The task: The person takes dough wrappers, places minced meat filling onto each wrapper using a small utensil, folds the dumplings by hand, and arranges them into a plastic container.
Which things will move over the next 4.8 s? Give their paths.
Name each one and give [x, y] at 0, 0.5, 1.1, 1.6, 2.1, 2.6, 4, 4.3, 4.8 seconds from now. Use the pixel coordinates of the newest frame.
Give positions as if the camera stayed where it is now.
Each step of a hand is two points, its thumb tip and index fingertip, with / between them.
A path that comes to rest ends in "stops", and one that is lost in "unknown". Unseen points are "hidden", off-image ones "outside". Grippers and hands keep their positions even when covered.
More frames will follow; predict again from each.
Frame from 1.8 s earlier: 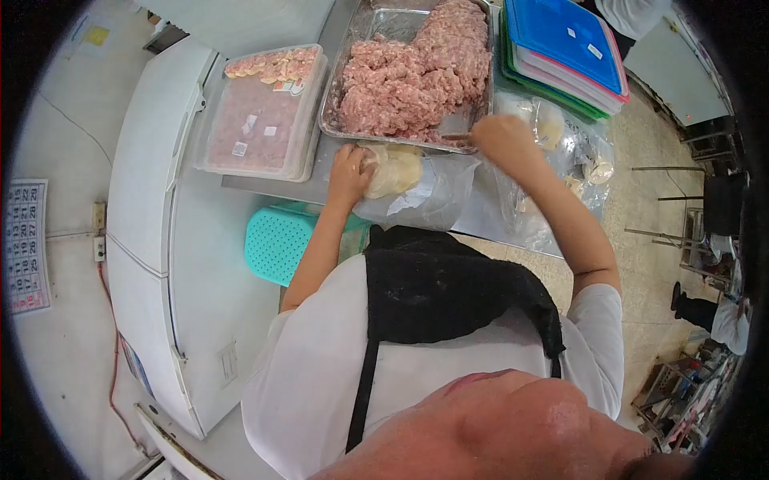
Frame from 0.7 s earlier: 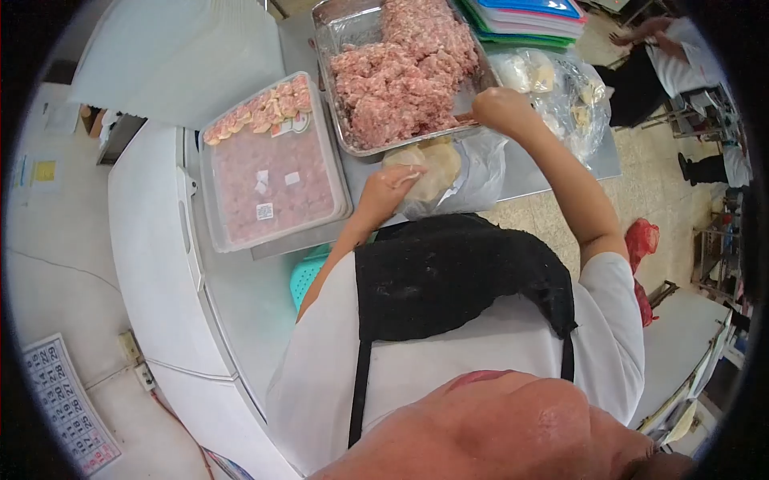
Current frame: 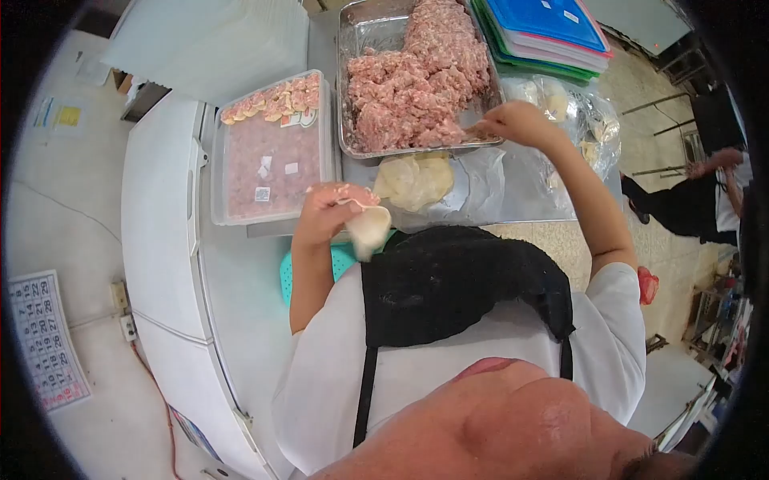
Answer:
metal spreading knife: [472, 130] [486, 126] [470, 114] [449, 95] [432, 136] [466, 115] [445, 111] [475, 92] [487, 121]
round dough wrapper: [369, 228] [381, 144] [408, 117] [385, 94] [376, 116] [381, 116] [394, 113] [412, 116] [440, 121]
left hand: [363, 194]/[376, 186] [359, 132]/[364, 123] [365, 102]/[394, 79] [352, 84]/[374, 67] [389, 130]/[392, 110] [402, 136]/[394, 106] [417, 124]/[396, 103] [438, 129]/[408, 85] [466, 131]/[452, 104]
right hand: [483, 127]/[492, 129] [499, 123]/[503, 125] [491, 125]/[483, 114] [473, 113]/[465, 98] [459, 153]/[456, 140] [488, 131]/[487, 123] [481, 121]/[482, 116] [508, 116]/[502, 103] [521, 134]/[508, 121]

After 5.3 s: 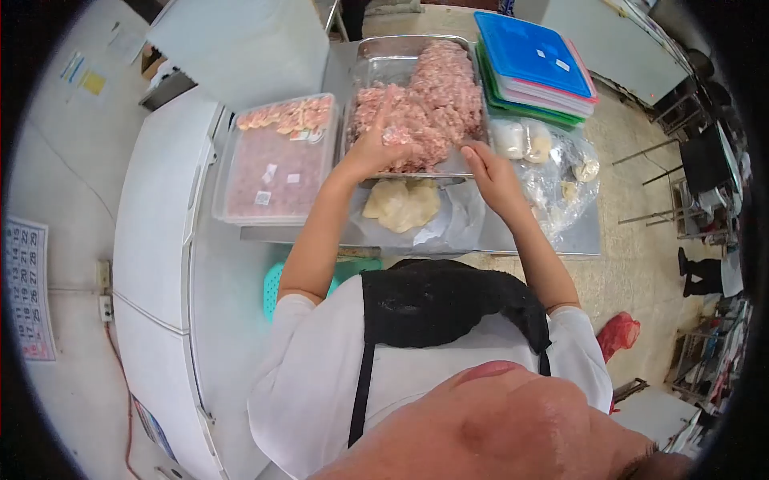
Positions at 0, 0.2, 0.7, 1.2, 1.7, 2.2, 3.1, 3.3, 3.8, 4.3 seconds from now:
metal spreading knife: [449, 138] [428, 139] [369, 169] [413, 174] [464, 191] [464, 180] [491, 167] [491, 163] [452, 164] [453, 168]
round dough wrapper: [395, 138] [373, 159] [323, 160] [271, 147] [272, 121] hidden hidden hidden hidden hidden
round dough wrapper: hidden hidden hidden hidden hidden hidden [414, 200] [421, 194] [406, 202] [366, 177]
left hand: [416, 147]/[395, 90] [379, 151]/[380, 108] [338, 178]/[331, 152] [276, 159]/[273, 146] [280, 127]/[266, 101] [374, 179]/[377, 154] [416, 195]/[411, 190] [414, 192]/[408, 189] [407, 189]/[412, 182] [352, 166]/[364, 153]
right hand: [468, 150]/[466, 149] [446, 159]/[448, 150] [389, 184]/[397, 172] [432, 199]/[437, 192] [477, 220]/[477, 214] [483, 198]/[482, 193] [518, 189]/[509, 181] [515, 178]/[504, 169] [470, 164]/[475, 164] [468, 165]/[478, 167]

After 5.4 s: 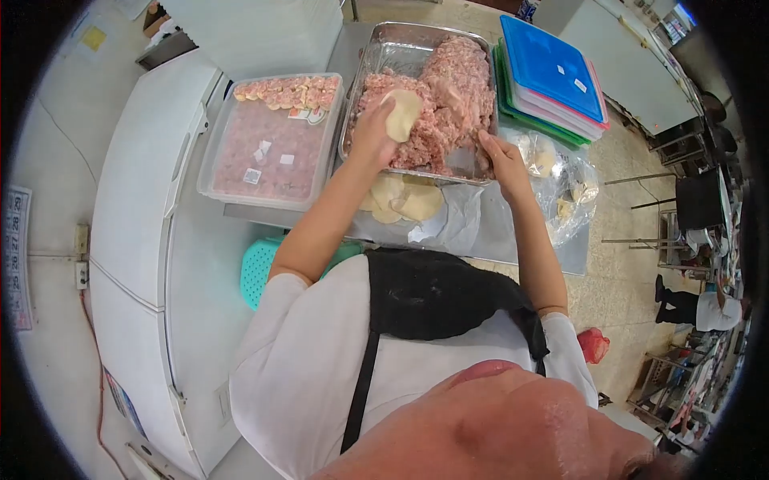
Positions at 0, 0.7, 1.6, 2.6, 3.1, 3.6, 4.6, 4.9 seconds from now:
metal spreading knife: [473, 130] [429, 136] [471, 148] [472, 157] [456, 151] [447, 156] [383, 188] [383, 189]
round dough wrapper: [402, 115] [400, 123] [399, 132] [407, 147] [410, 144] [312, 165] [308, 185] [311, 184]
left hand: [392, 99]/[400, 89] [365, 103]/[396, 94] [417, 133]/[400, 99] [421, 161]/[397, 121] [420, 156]/[413, 126] [332, 176]/[327, 150] [322, 189]/[312, 178] [322, 188]/[314, 176]
right hand: [482, 132]/[473, 150] [435, 155]/[437, 143] [482, 152]/[475, 149] [488, 161]/[485, 151] [481, 166]/[479, 149] [462, 176]/[463, 169] [392, 209]/[387, 204] [396, 212]/[390, 207]

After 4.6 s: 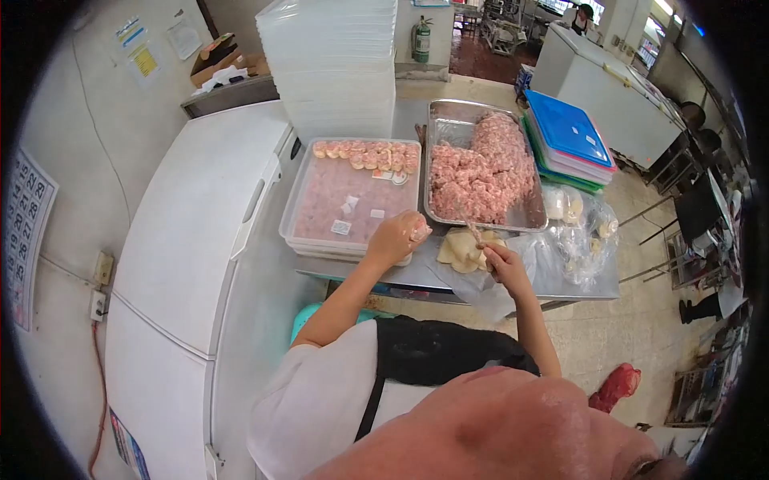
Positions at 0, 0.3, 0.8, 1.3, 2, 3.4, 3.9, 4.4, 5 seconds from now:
metal spreading knife: [476, 234] [478, 234] [479, 235] [480, 242] [484, 250] [464, 241] stops
right hand: [486, 250]/[478, 248] [491, 252]/[482, 250] [491, 251]/[482, 249] [493, 264]/[484, 262] [497, 270]/[489, 267] [481, 260]/[472, 257] [482, 265]/[474, 263] [477, 267]/[469, 264] [482, 271]/[474, 266]

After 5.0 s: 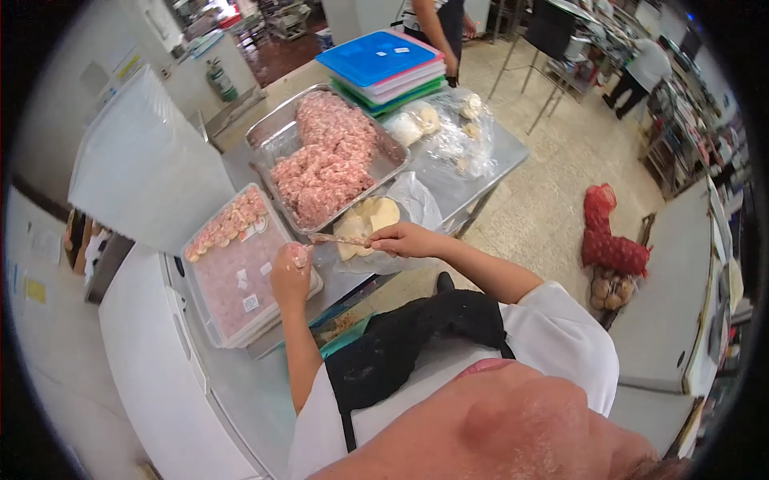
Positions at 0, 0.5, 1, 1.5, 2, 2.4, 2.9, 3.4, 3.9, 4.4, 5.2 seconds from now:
metal spreading knife: [341, 240] [357, 235] [375, 266] [475, 287] [559, 317] [560, 310] [450, 270] [376, 237] [385, 214] [396, 167] [389, 163]
round dough wrapper: [298, 257] [312, 263] [346, 272] [442, 286] [546, 311] [554, 309] [421, 270] [227, 268] [204, 251] [210, 247] hidden
left hand: [312, 249]/[298, 250] [333, 256]/[321, 241] [370, 277]/[361, 266] [463, 291]/[455, 279] [558, 322]/[558, 297] [563, 319]/[562, 306] [440, 278]/[424, 265] [238, 272]/[225, 263] [217, 249]/[190, 239] [220, 250]/[202, 232] [385, 213]/[379, 208]
right hand: [374, 246]/[367, 246] [390, 246]/[383, 246] [409, 268]/[402, 262] [508, 294]/[496, 282] [581, 325]/[572, 315] [582, 320]/[571, 310] [482, 274]/[473, 267] [401, 242]/[400, 236] [406, 221]/[402, 219] [419, 169]/[422, 183] [399, 151]/[403, 148]

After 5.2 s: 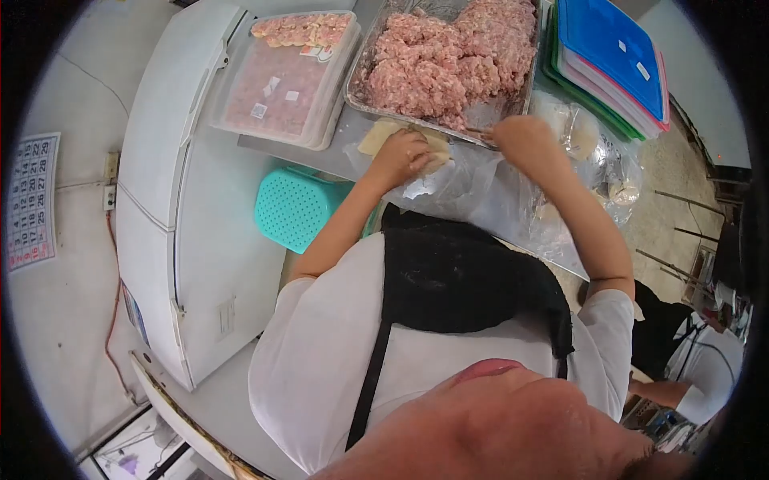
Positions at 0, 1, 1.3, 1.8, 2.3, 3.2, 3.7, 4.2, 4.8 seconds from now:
metal spreading knife: [481, 132] [471, 131] [467, 125] [458, 108] [491, 91] [416, 82] [442, 98] [460, 88] [465, 87]
round dough wrapper: [429, 150] [421, 164] [418, 154] [414, 151] [424, 84] [385, 73] [416, 85] stops
left hand: [428, 159]/[431, 149] [413, 181]/[419, 174] [408, 164]/[415, 161] [400, 151]/[415, 140] [406, 78]/[415, 65] [348, 29]/[390, 30] [432, 109]/[428, 58] [435, 96]/[424, 74] [430, 102]/[428, 78]
right hand: [503, 136]/[511, 138] [486, 133]/[500, 140] [480, 121]/[493, 129] [471, 117]/[472, 128] [494, 105]/[480, 109] [451, 111]/[456, 93] [483, 132]/[480, 118] [485, 102]/[484, 92] [501, 105]/[500, 88]

